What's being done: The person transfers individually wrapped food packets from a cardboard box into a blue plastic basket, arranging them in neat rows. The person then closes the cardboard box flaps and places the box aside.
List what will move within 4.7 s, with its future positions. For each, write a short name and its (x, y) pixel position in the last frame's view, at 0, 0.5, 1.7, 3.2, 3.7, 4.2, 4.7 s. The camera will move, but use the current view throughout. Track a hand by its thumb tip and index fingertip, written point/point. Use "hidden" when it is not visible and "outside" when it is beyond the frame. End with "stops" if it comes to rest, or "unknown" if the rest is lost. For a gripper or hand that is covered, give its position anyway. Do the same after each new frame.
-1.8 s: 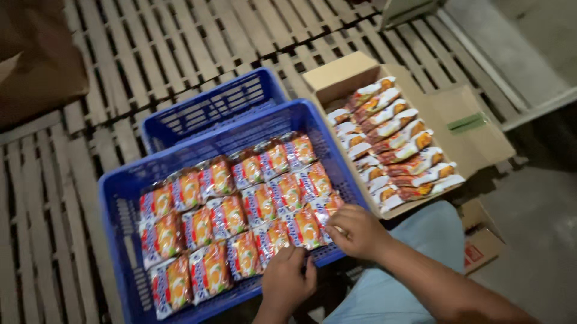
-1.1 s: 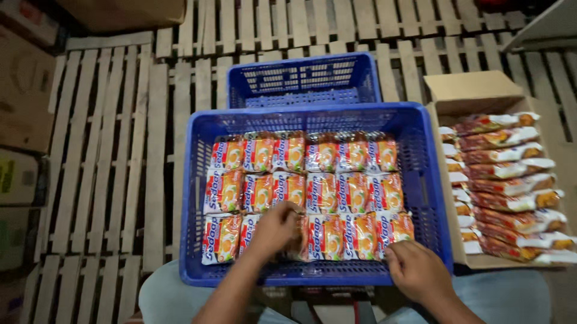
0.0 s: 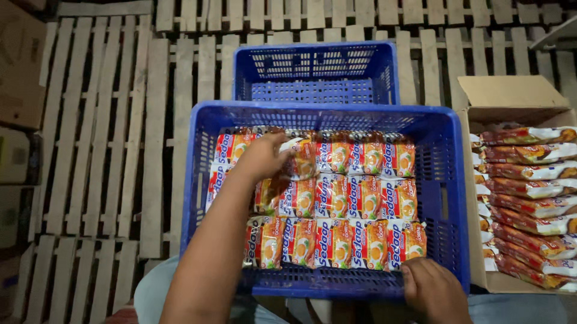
orange Sedaap noodle packet: (297, 156) (284, 163) (439, 216) (525, 124) (524, 110) stops
left hand: (295, 155)/(289, 145) (264, 179)/(257, 185) (405, 310)/(399, 297) unknown
right hand: (406, 275)/(407, 275) (406, 273)/(408, 275) (487, 246)/(484, 233) (496, 185)/(537, 144) (520, 190)/(551, 147) (515, 232)/(558, 197) (531, 247)/(574, 220)

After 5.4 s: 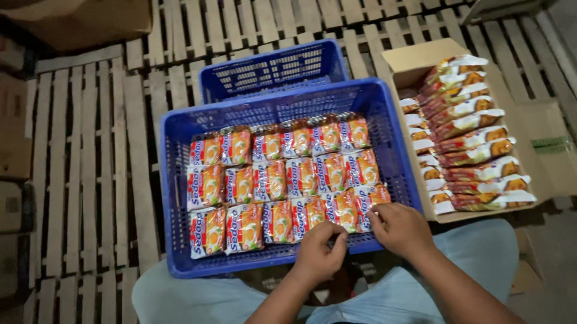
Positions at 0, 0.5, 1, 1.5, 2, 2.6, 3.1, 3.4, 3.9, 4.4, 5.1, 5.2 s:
orange Sedaap noodle packet: (269, 180) (269, 180) (269, 180) (264, 180) (259, 181) (296, 207) (387, 210) (468, 193) (427, 211) (446, 206) (457, 204) (457, 204)
left hand: (344, 240)/(346, 241) (270, 201)/(275, 195) (265, 187)/(269, 152) (263, 180)/(257, 173) (248, 196)/(236, 167) (297, 232)/(280, 222) (386, 271)/(377, 241) (318, 240)/(318, 234) (308, 239)/(310, 234) (313, 238)/(314, 232) (272, 236)/(283, 228) (256, 232)/(267, 223)
right hand: (372, 220)/(376, 221) (375, 218)/(376, 220) (376, 216)/(377, 222) (377, 217)/(377, 219) (375, 217)/(375, 213) (320, 257)/(318, 227) (408, 227)/(411, 205) (519, 220)/(492, 180) (450, 225)/(432, 218) (487, 214)/(451, 202) (373, 225)/(386, 235) (370, 226)/(380, 232)

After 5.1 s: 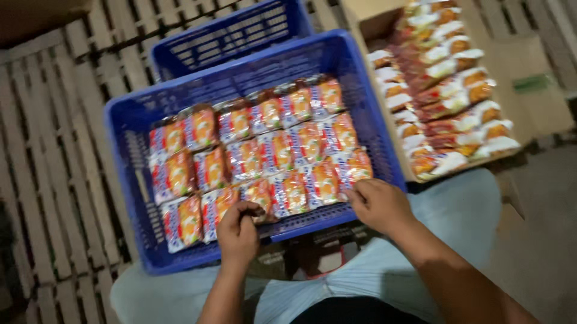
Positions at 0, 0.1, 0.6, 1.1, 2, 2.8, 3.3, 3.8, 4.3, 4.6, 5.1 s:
orange Sedaap noodle packet: (200, 128) (200, 128) (200, 128) (201, 129) (174, 134) (290, 205) (454, 126) (417, 146) (420, 151) (432, 149) (432, 149)
left hand: (246, 223)/(257, 214) (228, 222)/(239, 211) (168, 175)/(170, 165) (197, 144)/(181, 113) (162, 154)/(157, 140) (316, 244)/(301, 220) (287, 227)/(287, 212) (284, 220)/(282, 214) (283, 223)/(280, 218) (284, 222)/(282, 218) (266, 215)/(270, 216)
right hand: (350, 197)/(365, 206) (348, 199)/(359, 204) (347, 195)/(360, 202) (349, 199)/(357, 201) (347, 197)/(353, 191) (294, 248)/(294, 192) (483, 117)/(469, 120) (396, 160)/(405, 160) (408, 179)/(415, 148) (554, 138)/(537, 127) (344, 196)/(347, 193)

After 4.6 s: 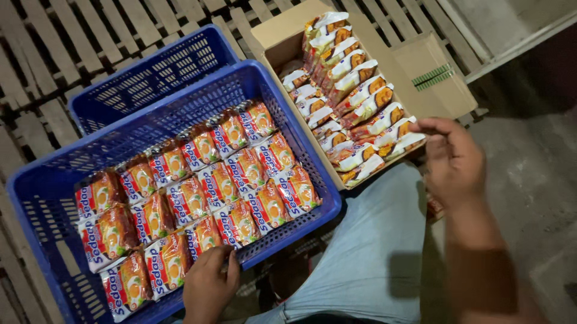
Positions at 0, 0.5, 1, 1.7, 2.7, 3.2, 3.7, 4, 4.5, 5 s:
orange Sedaap noodle packet: (169, 264) (169, 264) (169, 264) (168, 270) (167, 256) (245, 216) (387, 140) (377, 122) (337, 148) (335, 142)
left hand: (234, 260)/(232, 255) (211, 259)/(217, 258) (139, 253)/(145, 240) (159, 271)/(161, 247) (154, 280)/(139, 257) (267, 251)/(238, 220) (274, 251)/(275, 237) (242, 248)/(242, 235) (243, 251)/(242, 245) (243, 249)/(244, 245)
right hand: (435, 137)/(424, 128) (289, 218)/(293, 214) (288, 219)/(295, 213) (297, 216)/(303, 210) (292, 207)/(289, 200) (261, 265)/(258, 215) (415, 142)/(397, 131) (386, 130)/(377, 109) (334, 180)/(331, 153) (318, 159)/(332, 150)

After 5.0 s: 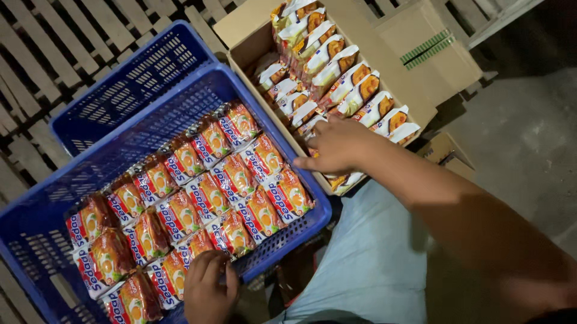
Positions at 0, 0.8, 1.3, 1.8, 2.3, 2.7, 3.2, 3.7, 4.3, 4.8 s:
orange Sedaap noodle packet: (316, 144) (319, 152) (333, 145) stops
orange Sedaap noodle packet: (104, 261) (104, 261) (104, 261) (104, 261) (104, 261) (111, 266) (92, 280) (122, 287) (231, 254) (323, 141)
left hand: (229, 269)/(230, 264) (232, 271)/(230, 266) (223, 281)/(226, 274) (153, 308)/(164, 299) (91, 271)/(83, 255) (103, 263)/(94, 226) (94, 296)/(88, 285) (120, 312)/(101, 286) (240, 284)/(231, 264) (240, 278)/(241, 268)
right hand: (294, 169)/(313, 153) (292, 163)/(305, 147) (332, 193)/(319, 186) (280, 225)/(285, 220) (289, 216)/(295, 210) (294, 208)/(302, 205) (289, 212)/(297, 209) (280, 222)/(282, 220) (228, 321)/(221, 242) (352, 148)/(348, 124)

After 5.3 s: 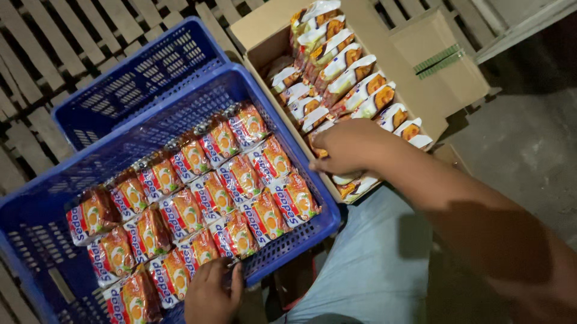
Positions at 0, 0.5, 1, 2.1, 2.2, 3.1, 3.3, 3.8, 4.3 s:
orange Sedaap noodle packet: (323, 141) (324, 133) (339, 137) stops
orange Sedaap noodle packet: (148, 234) (148, 234) (148, 234) (148, 234) (148, 234) (121, 247) (111, 258) (184, 252) (252, 241)
left hand: (240, 271)/(232, 267) (240, 273)/(233, 274) (240, 275)/(234, 278) (123, 256)/(131, 238) (131, 255)/(134, 249) (119, 261)/(106, 259) (94, 274)/(96, 272) (180, 288)/(165, 282) (275, 292)/(268, 281)
right hand: (313, 172)/(325, 155) (300, 180)/(313, 149) (295, 243)/(297, 220) (294, 229)/(298, 221) (298, 228)/(300, 218) (296, 224)/(297, 212) (293, 225)/(295, 212) (297, 210)/(298, 204) (264, 285)/(264, 235)

